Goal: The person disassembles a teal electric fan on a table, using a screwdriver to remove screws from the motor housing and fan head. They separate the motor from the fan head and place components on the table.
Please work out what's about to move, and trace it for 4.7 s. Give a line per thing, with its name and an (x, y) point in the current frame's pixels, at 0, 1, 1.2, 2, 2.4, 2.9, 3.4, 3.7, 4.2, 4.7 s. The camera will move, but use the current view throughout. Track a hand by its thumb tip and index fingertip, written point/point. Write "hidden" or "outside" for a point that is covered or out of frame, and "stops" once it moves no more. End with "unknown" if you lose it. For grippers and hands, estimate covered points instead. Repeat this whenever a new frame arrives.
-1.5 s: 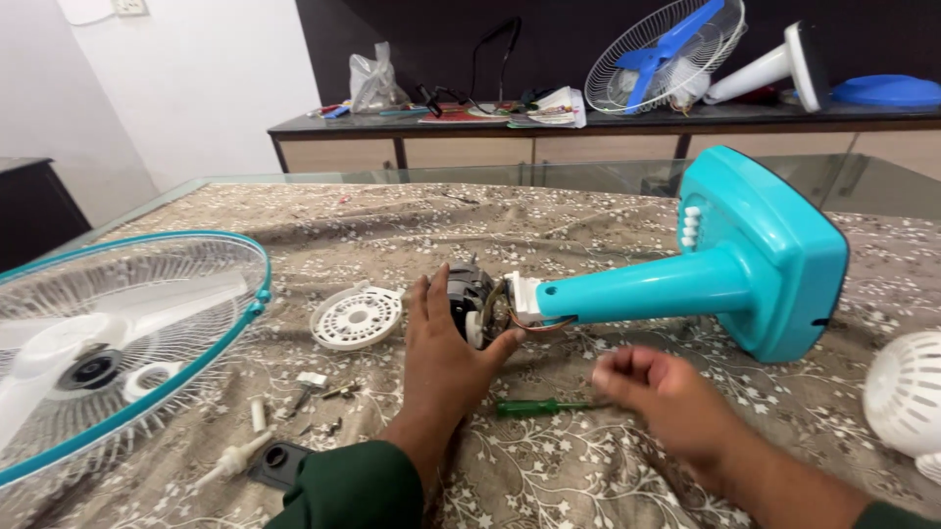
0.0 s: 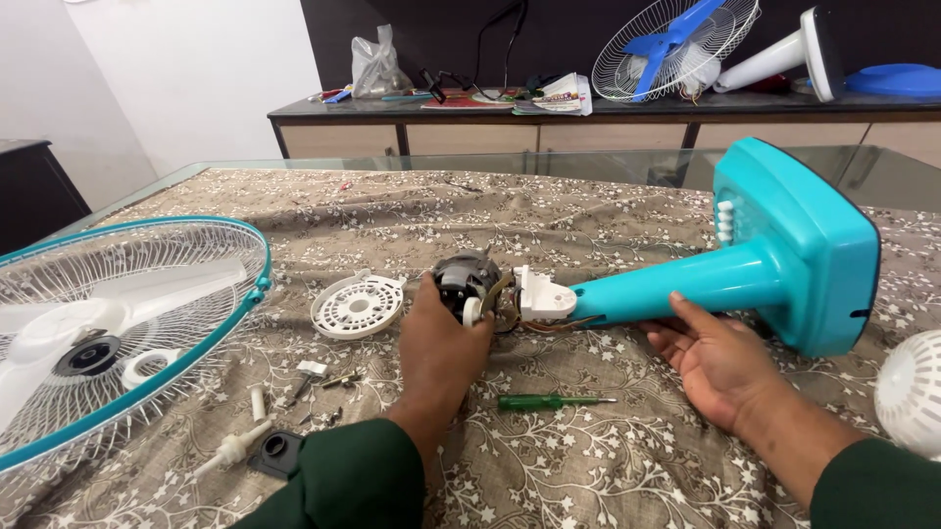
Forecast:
teal fan stand with black-bottomed base: (757, 264) (681, 234) (681, 234) (704, 232) (686, 235) (639, 261) (637, 271) (637, 271) (637, 271) (645, 270)
fan motor with white bracket: (469, 288) (462, 200) (460, 205) (464, 222) stops
green screwdriver: (550, 401) (550, 401) (550, 401) (558, 393) (562, 388) (560, 379) (601, 366) (639, 328) (614, 364) (613, 356)
left hand: (488, 320)/(432, 281) (471, 217)/(440, 193) (469, 224)/(437, 201) (753, 280)/(679, 248) (662, 227)/(631, 225) (536, 245)/(531, 208) (547, 353)/(507, 317) (574, 417)/(509, 326) (548, 389)/(515, 339) (554, 314)/(550, 313)
right hand: (678, 299)/(668, 298) (644, 316)/(636, 310) (643, 315)/(635, 311) (582, 410)/(610, 379) (581, 393)/(591, 385) (585, 376)/(602, 371) (633, 354)/(632, 337) (658, 304)/(649, 299) (596, 383)/(596, 361) (608, 378)/(598, 370)

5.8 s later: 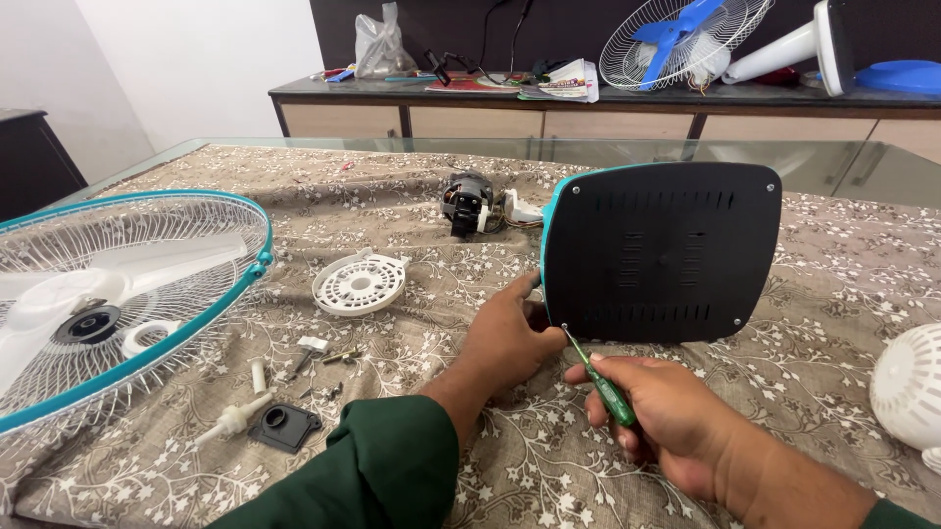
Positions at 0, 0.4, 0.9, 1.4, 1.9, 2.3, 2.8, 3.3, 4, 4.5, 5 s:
green screwdriver: (601, 382) (600, 360) (589, 344) (597, 357) (584, 374) (593, 375) (580, 387) (576, 377) (577, 379) (569, 373) (564, 376)
left hand: (562, 337)/(542, 269) (560, 335)/(541, 275) (561, 336)/(543, 282) (563, 332)/(548, 273) (559, 331)/(548, 276) (551, 322)/(547, 271) (564, 331)/(544, 285) (559, 325)/(539, 279) (569, 332)/(542, 278) (561, 333)/(536, 275) (557, 335)/(535, 275)
right hand: (600, 355)/(574, 382) (598, 351)/(580, 367) (591, 359)/(600, 366) (578, 360)/(598, 373) (583, 351)/(566, 366) (574, 342)/(588, 362) (558, 348)/(579, 375) (582, 358)/(567, 370) (571, 358)/(568, 376) (568, 357)/(570, 372) (568, 367)/(559, 389)

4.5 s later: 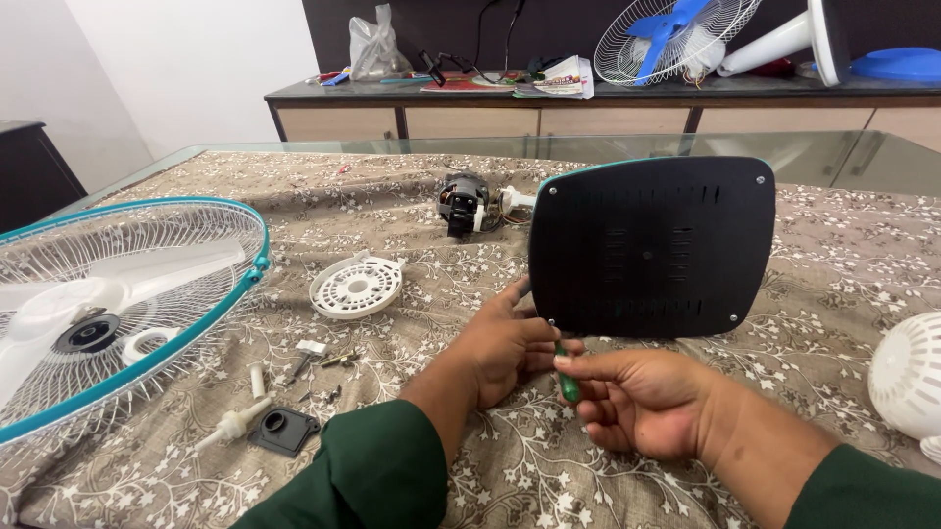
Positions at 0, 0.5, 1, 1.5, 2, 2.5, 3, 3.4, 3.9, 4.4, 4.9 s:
green screwdriver: (565, 370) (559, 373) (564, 370) (575, 370) (576, 364) (808, 272) (776, 275) stops
left hand: (555, 331)/(531, 274) (552, 333)/(530, 274) (557, 331)/(530, 272) (560, 330)/(528, 273) (541, 322)/(526, 279) (553, 332)/(540, 302) (549, 326)/(542, 319) (555, 331)/(548, 315) (555, 328)/(533, 317) (552, 333)/(535, 316) (547, 316)/(528, 325)
right hand: (563, 355)/(565, 370) (562, 365)/(555, 387) (566, 365)/(552, 386) (572, 347)/(554, 380) (579, 370)/(575, 384) (737, 259)/(782, 278) (706, 289)/(754, 305) stops

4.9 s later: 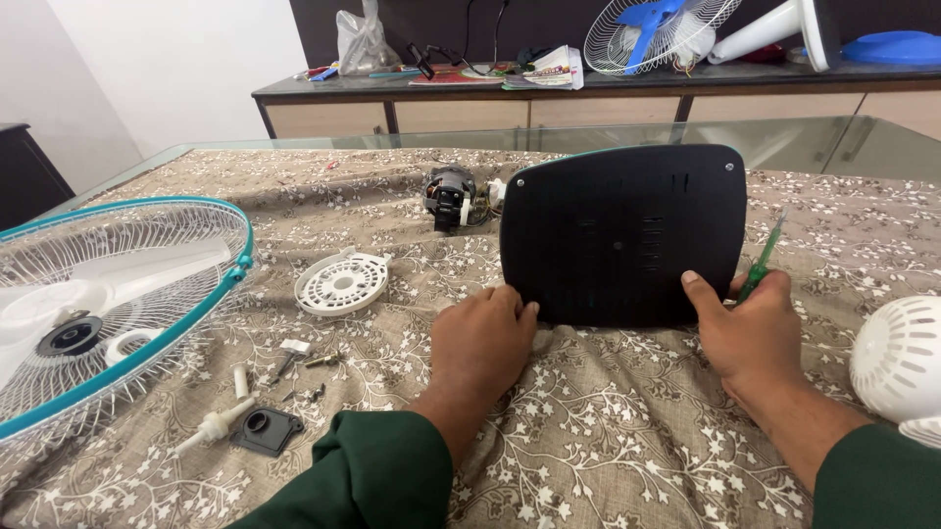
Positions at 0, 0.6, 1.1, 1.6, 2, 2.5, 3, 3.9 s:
green screwdriver: (762, 263) (762, 264) (760, 269) (786, 257) (657, 271) (599, 234) (569, 227) (582, 219)
left hand: (532, 307)/(513, 316) (480, 315)/(478, 314) (349, 388)/(351, 365) (432, 313)/(423, 298) (527, 239)/(501, 207) (551, 257)/(522, 205) (536, 194)/(546, 165) (539, 211)/(548, 168)
right hand: (690, 279)/(736, 293) (689, 281)/(740, 295) (688, 285)/(737, 300) (737, 247)/(764, 280) (658, 279)/(637, 295) (612, 216)/(598, 271) (578, 212)/(557, 242) (573, 188)/(557, 205)

